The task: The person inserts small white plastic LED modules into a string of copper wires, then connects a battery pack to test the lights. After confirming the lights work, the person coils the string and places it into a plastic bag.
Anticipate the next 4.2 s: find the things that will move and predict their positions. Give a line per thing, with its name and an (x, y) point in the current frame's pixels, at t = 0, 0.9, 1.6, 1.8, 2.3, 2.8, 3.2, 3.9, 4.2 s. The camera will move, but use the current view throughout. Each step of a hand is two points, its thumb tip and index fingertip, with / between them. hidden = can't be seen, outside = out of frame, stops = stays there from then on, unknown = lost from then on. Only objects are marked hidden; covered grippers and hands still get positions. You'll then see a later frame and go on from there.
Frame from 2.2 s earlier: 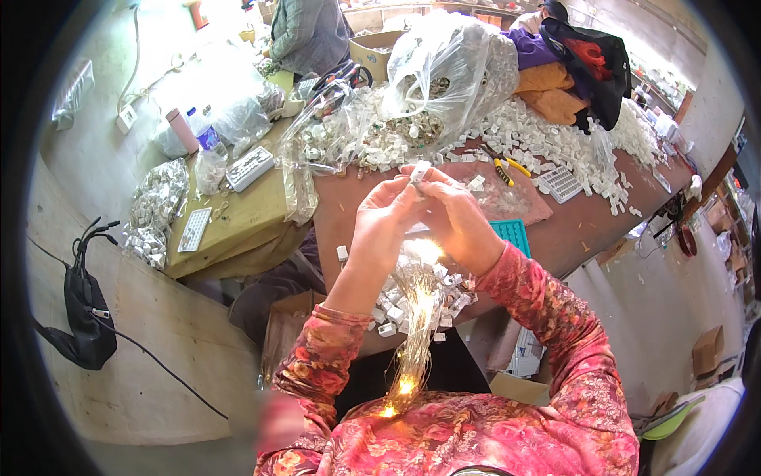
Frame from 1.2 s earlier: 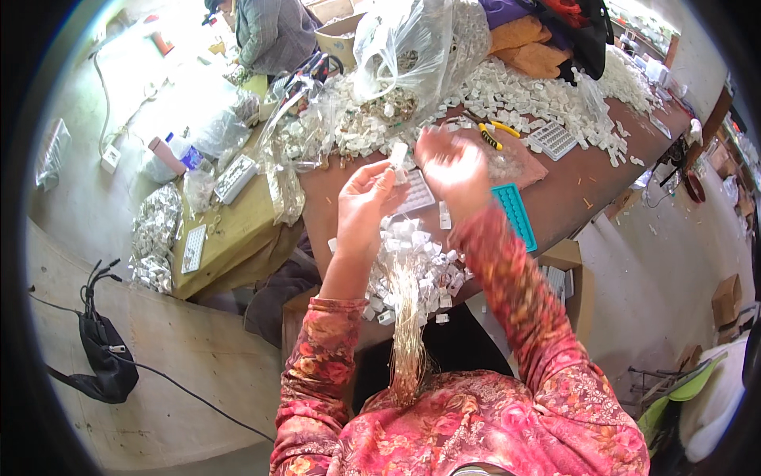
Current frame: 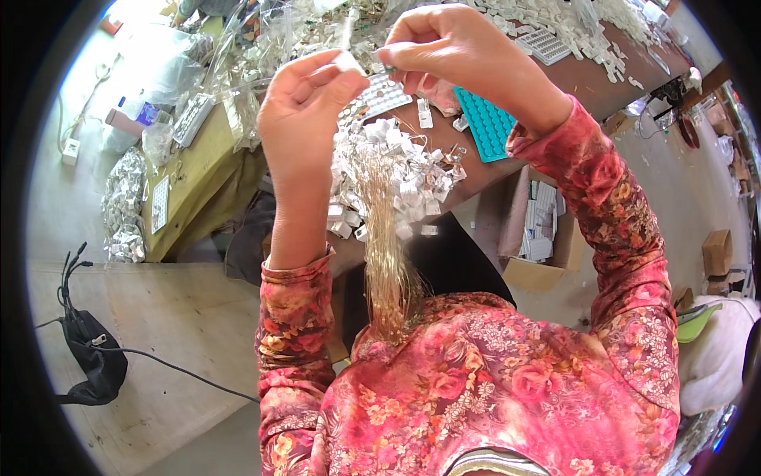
bundle of copper wire string lights with white battery cases: (383, 202) (383, 202) (383, 202) (383, 202) (374, 225) (358, 211) (331, 246) (303, 217) (346, 265)
small white plastic battery case: (347, 56) (245, 211) (300, 73) (305, 79) stops
left hand: (348, 73)/(333, 54) (247, 224)/(242, 217) (306, 96)/(286, 75) (279, 173)/(271, 153) (389, 369)/(387, 270) (423, 390)/(405, 307) (413, 399)/(406, 367) (204, 365)/(194, 356) (105, 329)/(95, 313)
right hand: (387, 56)/(396, 65) (494, 260)/(478, 238) (437, 339)/(411, 282) (417, 376)/(367, 319) (335, 211)/(319, 278) (235, 8)/(204, 50) outside/(161, 18) outside (433, 108)/(317, 185)

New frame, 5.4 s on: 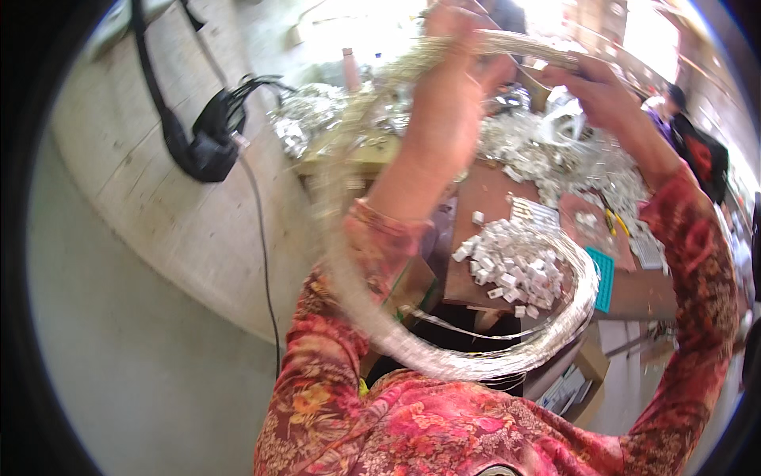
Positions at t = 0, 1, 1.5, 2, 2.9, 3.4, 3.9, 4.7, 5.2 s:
bundle of copper wire string lights with white battery cases: (511, 280) (515, 251) (516, 254) (517, 246) (536, 247) (539, 231) (563, 205) (545, 187) (564, 248)
left hand: (447, 21)/(474, 10) (418, 245)/(450, 248) (437, 198)/(452, 209) (431, 194)/(449, 196) (515, 195)/(535, 195) (482, 136)/(497, 148) (486, 149)/(507, 153) (478, 186)/(544, 179) (380, 300)/(401, 289)
right hand: (548, 73)/(543, 75) (621, 148)/(614, 144) (600, 187)/(587, 156) (601, 179)/(560, 174) (491, 165)/(520, 178) (561, 288)/(595, 197) (554, 258)/(603, 166) (601, 118)/(608, 143) (601, 104)/(615, 135)

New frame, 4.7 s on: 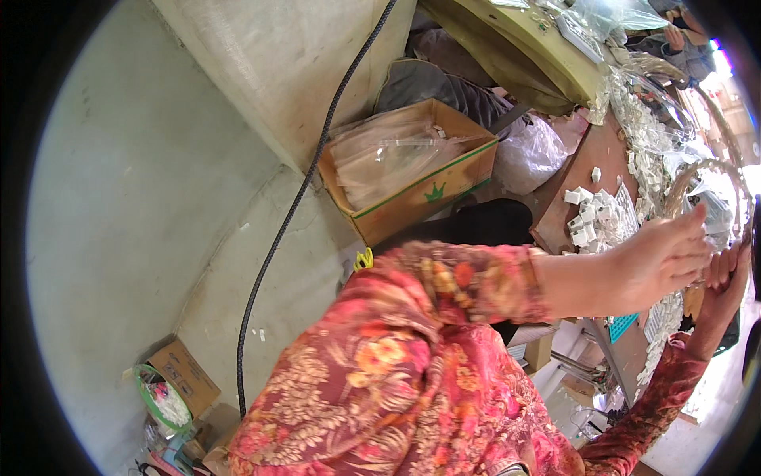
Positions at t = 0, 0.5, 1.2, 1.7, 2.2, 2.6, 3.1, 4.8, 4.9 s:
bundle of copper wire string lights with white battery cases: (654, 208) (646, 273) (590, 412) (588, 453) (548, 268) (478, 134) (424, 132) (397, 181) (396, 181)
left hand: (688, 204)/(696, 236) (464, 182)/(489, 184) (523, 286)/(523, 283) (521, 249)/(525, 248) (437, 130)/(454, 102) (415, 138)/(419, 123) (415, 156)/(409, 120) (384, 203)/(385, 191) (378, 204)/(379, 190)

